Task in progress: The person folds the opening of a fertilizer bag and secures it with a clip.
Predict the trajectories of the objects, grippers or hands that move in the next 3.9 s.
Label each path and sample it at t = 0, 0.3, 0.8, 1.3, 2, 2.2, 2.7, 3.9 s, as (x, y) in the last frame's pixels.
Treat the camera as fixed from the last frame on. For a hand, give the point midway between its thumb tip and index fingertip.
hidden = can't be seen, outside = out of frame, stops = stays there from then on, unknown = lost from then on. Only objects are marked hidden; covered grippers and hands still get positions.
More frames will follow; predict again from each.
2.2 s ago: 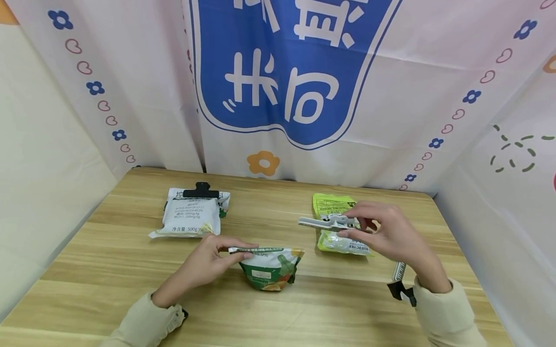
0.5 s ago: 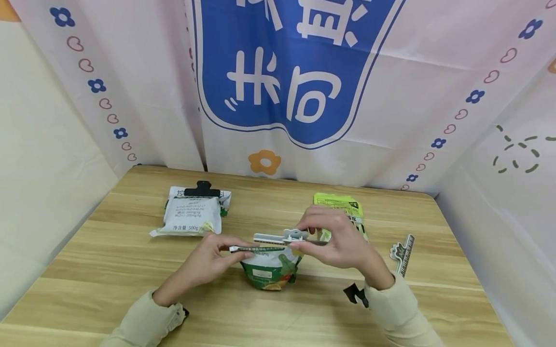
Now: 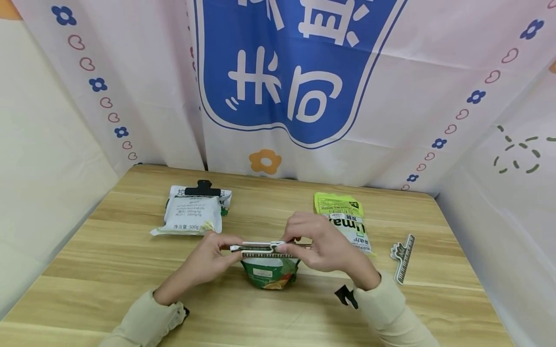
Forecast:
left hand: (242, 252) (242, 252) (246, 253) (248, 256) (252, 257) (251, 257) (253, 258) (253, 244)
right hand: (273, 250) (269, 250) (265, 249) (262, 250) (262, 252) (264, 253) (289, 273) (272, 266)

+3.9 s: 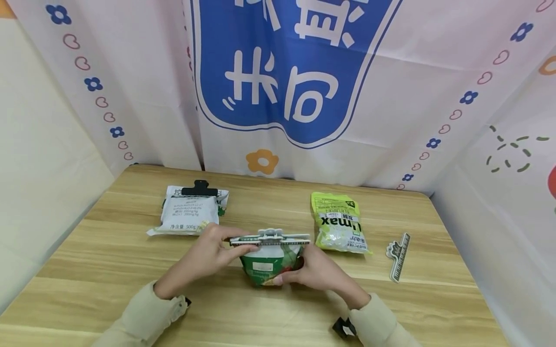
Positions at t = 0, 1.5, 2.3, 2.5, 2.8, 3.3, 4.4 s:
dark green fertilizer bag: (269, 263) (270, 219) stops
silver metal bag clip: (270, 239) (271, 189) (272, 192) (272, 193) stops
left hand: (250, 244) (253, 191) (246, 193) stops
right hand: (270, 265) (273, 231) (269, 225) stops

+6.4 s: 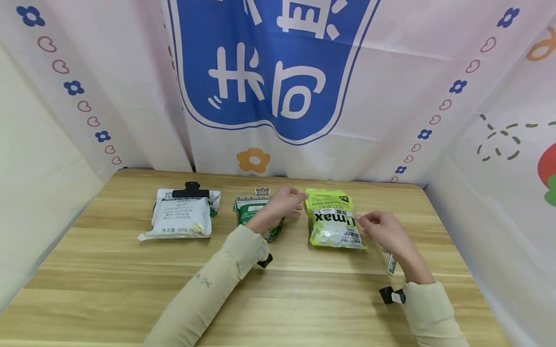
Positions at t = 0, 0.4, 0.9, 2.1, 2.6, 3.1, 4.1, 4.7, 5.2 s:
lime green Umax fertilizer bag: (334, 219) (334, 219) (334, 219) (333, 216) (332, 213) (328, 213) (295, 234) (280, 246) (276, 251)
left hand: (296, 195) (302, 202) (304, 201) (304, 208) (306, 203) (301, 195) (268, 214) (255, 235) (252, 245)
right hand: (350, 218) (346, 225) (341, 226) (340, 227) (338, 226) (331, 229) (301, 253) (289, 262) (281, 264)

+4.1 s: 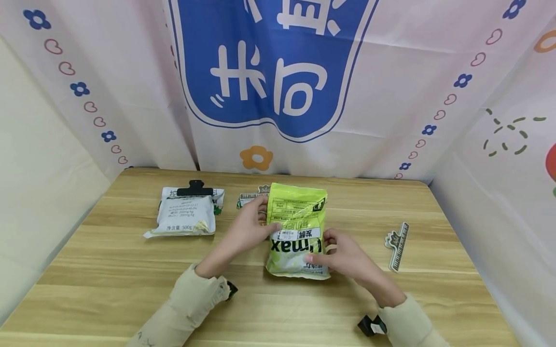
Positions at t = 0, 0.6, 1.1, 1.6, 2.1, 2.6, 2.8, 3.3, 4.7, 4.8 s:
lime green Umax fertilizer bag: (297, 231) (283, 243) (279, 248) (278, 247) (279, 247) (278, 245) (277, 245) (278, 248) (278, 241) (278, 241)
left hand: (271, 212) (258, 233) (255, 242) (255, 241) (255, 238) (254, 236) (253, 238) (261, 243) (257, 238) (257, 237)
right hand: (304, 250) (291, 259) (284, 261) (284, 243) (286, 240) (289, 241) (290, 242) (285, 241) (293, 245) (296, 245)

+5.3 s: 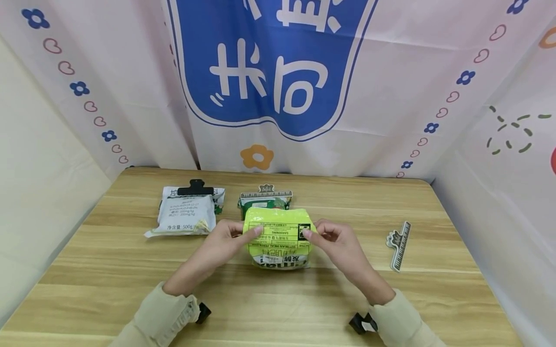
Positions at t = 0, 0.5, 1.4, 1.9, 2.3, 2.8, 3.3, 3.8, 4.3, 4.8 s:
lime green Umax fertilizer bag: (279, 239) (279, 241) (279, 243) (280, 248) (281, 250) stops
left hand: (252, 237) (256, 232) (257, 224) (265, 245) (263, 248) (262, 248) (258, 247) stops
right hand: (301, 239) (300, 239) (291, 233) (289, 243) (291, 243) (294, 244) (295, 244) (296, 244) (295, 243) (311, 239)

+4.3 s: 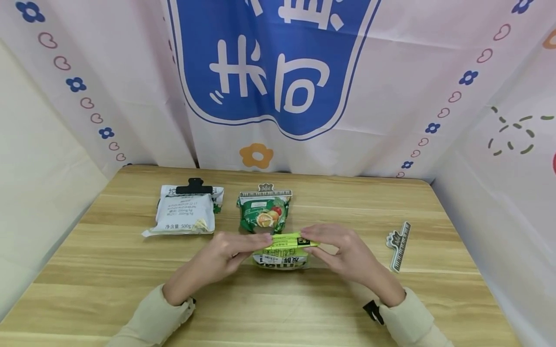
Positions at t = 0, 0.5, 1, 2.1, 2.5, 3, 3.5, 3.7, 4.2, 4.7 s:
silver metal bag clip: (400, 246) (400, 246) (400, 246) (400, 246) (400, 246) (396, 248) (395, 248) (394, 245) (385, 234) (380, 229)
right hand: (295, 244) (311, 240) (342, 231) (384, 233) (382, 240) (377, 242) (379, 241) (380, 236) (383, 232) (380, 231)

